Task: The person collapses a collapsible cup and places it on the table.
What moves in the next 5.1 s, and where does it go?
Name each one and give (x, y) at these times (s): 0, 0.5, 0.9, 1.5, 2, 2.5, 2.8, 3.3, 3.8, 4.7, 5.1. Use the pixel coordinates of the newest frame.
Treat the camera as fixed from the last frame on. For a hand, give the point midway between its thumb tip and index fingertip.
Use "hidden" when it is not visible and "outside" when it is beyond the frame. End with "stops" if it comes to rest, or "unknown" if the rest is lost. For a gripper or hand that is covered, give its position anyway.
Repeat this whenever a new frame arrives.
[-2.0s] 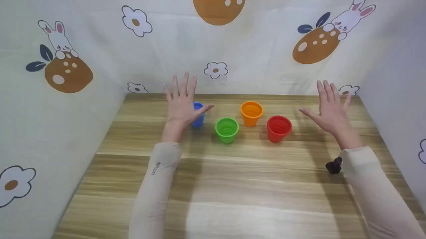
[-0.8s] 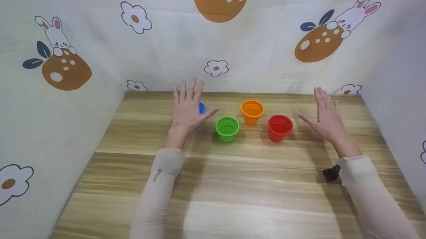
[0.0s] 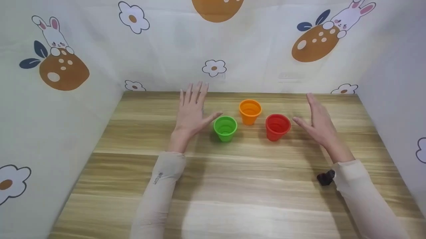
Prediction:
left hand: (211, 100) (213, 102) (215, 105) (218, 108) (221, 109) (228, 110) (235, 110) (243, 112) (249, 114) (261, 122) (264, 124)
right hand: (298, 108) (295, 111) (294, 114) (292, 119) (289, 120) (288, 121) (287, 122) (286, 122) (286, 123) (283, 125) (283, 125)

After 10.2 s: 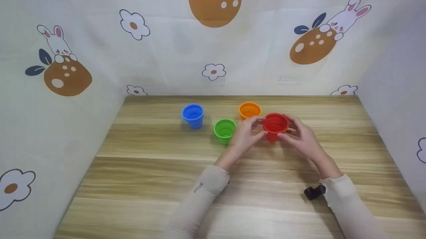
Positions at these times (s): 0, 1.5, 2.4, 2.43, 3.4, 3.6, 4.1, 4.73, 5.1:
red collapsible cup: (275, 126) (270, 127) (266, 130) (265, 131) (261, 136) (260, 136) (260, 140) stops
left hand: (263, 127) (257, 128) (256, 133) (256, 133) (254, 132) (253, 131) (252, 129) (252, 132) (253, 135)
right hand: (278, 127) (272, 127) (268, 128) (268, 129) (265, 131) (265, 132) (263, 134) (263, 137) (264, 137)

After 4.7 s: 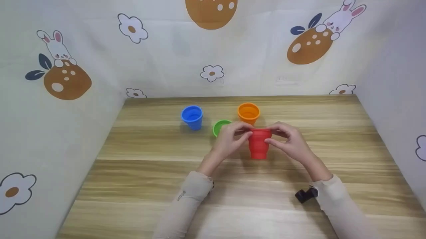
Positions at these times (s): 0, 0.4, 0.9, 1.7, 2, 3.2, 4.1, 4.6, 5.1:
red collapsible cup: (260, 143) (259, 143) (260, 143) (260, 142) (260, 140) (257, 134) (258, 135) (257, 134) (257, 131)
right hand: (262, 138) (263, 138) (263, 138) (263, 136) (264, 135) (263, 131) (262, 127) (264, 126) (265, 127)

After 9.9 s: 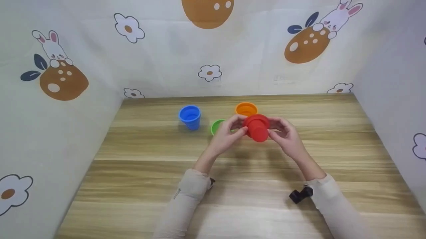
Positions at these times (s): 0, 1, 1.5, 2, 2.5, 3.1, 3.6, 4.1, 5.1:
red collapsible cup: (257, 127) (258, 126) (258, 126) (256, 127) (253, 126) (254, 126) (255, 127) (255, 130) (253, 135)
right hand: (265, 128) (264, 126) (265, 124) (265, 125) (261, 126) (261, 128) (261, 125) (260, 127) (256, 134)

